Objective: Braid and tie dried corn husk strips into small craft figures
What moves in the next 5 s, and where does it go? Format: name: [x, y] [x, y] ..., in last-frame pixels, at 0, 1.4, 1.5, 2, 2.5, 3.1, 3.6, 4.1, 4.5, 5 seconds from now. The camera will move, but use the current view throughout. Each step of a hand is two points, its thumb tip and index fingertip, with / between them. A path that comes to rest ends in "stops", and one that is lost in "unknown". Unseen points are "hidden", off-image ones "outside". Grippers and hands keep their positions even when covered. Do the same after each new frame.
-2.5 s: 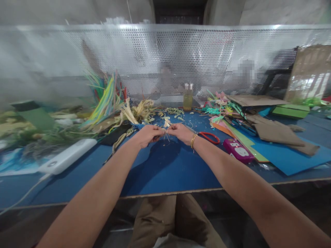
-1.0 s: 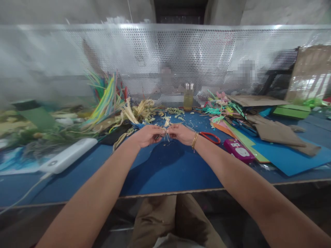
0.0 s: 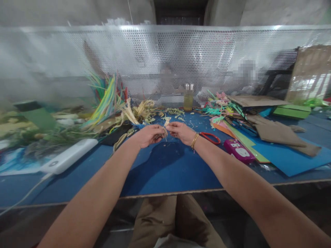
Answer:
right hand: [166, 128]/[168, 128] [168, 126]/[171, 128] [168, 126]/[171, 128] [165, 131]/[168, 132] [167, 131]/[170, 133] [167, 132]/[171, 134] [167, 133]/[171, 136] [166, 133]/[169, 135] [166, 133]/[171, 135] [167, 129]/[169, 129]

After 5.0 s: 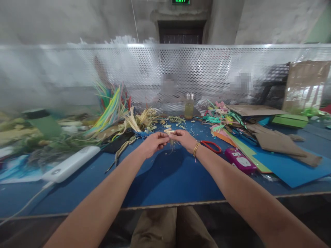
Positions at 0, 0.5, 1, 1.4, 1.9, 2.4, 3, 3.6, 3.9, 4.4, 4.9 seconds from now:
small corn husk figure: [170, 136] [177, 131] [172, 136] [170, 137] stops
left hand: [171, 139]/[168, 139] [172, 152]/[169, 148] [170, 139]/[169, 140] [169, 141]/[167, 143] [170, 139]/[165, 146] [171, 142]/[166, 145] [171, 142]/[166, 143] [168, 142]/[165, 144] stops
right hand: [169, 137]/[171, 137] [176, 128]/[178, 131] [170, 134]/[173, 137] [168, 136]/[172, 138] [168, 135]/[171, 138] [168, 136]/[170, 137] [168, 136]/[172, 139] [167, 137]/[171, 140] [166, 141]/[169, 141] [168, 140]/[170, 142] [168, 141]/[171, 143]

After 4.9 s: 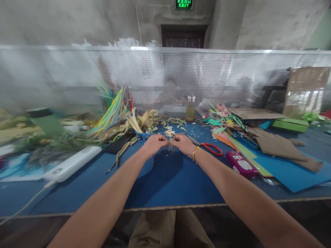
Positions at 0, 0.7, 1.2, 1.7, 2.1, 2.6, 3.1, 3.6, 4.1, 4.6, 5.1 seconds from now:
small corn husk figure: [170, 138] [170, 139] [169, 138] [171, 137] [171, 137] [170, 137] [170, 138] [173, 140] [180, 133] [172, 138] [172, 137]
left hand: [169, 143]/[169, 145] [170, 143]/[168, 145] [170, 144]/[167, 145] [172, 139]/[169, 142] [172, 140]/[168, 143] [171, 141]/[170, 140] [172, 139]/[170, 143] [173, 140]/[167, 144] [175, 146]/[170, 151] [174, 138]/[175, 140] [175, 140]/[174, 142]
right hand: [170, 142]/[172, 145] [170, 142]/[174, 144] [169, 142]/[171, 143] [169, 140]/[174, 143] [170, 140]/[175, 143] [170, 140]/[174, 144] [169, 141]/[174, 143] [170, 138]/[173, 140] [180, 128]/[179, 130] [170, 137]/[169, 137] [170, 136]/[171, 137]

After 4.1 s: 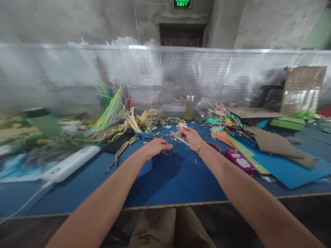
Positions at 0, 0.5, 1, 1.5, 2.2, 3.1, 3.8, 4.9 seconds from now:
small corn husk figure: [179, 132] [171, 137] [171, 136] [174, 136] [176, 136] [172, 135] [170, 137] [169, 139]
left hand: [174, 145]/[169, 150] [173, 137]/[174, 139] [174, 139]/[173, 141] [180, 147]/[177, 147] [178, 141]/[176, 141] [172, 135]/[170, 137] [170, 133]/[169, 134] [171, 134]/[168, 133]
right hand: [179, 127]/[178, 130] [169, 136]/[168, 136] [169, 135]/[170, 136] [173, 132]/[176, 134] [174, 132]/[175, 133] [173, 136]/[175, 136] [171, 140]/[172, 139] [167, 141]/[169, 143]

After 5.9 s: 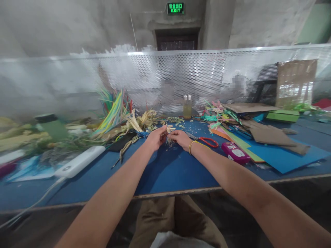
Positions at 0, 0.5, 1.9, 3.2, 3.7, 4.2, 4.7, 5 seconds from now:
small corn husk figure: [169, 134] [169, 134] [169, 129] [167, 129] [169, 130] [171, 130] [173, 130] [177, 129]
left hand: [167, 127]/[167, 128] [169, 128]/[169, 130] [172, 136]/[171, 133] [170, 133]/[168, 130] [172, 134]/[169, 132] [172, 136]/[171, 133] [171, 137]/[172, 133] [170, 137]/[170, 133]
right hand: [167, 136]/[170, 138] [168, 133]/[170, 135] [171, 135]/[172, 137] [171, 134]/[171, 134] [171, 136]/[172, 136] [170, 135]/[172, 136] [170, 136]/[173, 136] [174, 133]/[175, 134]

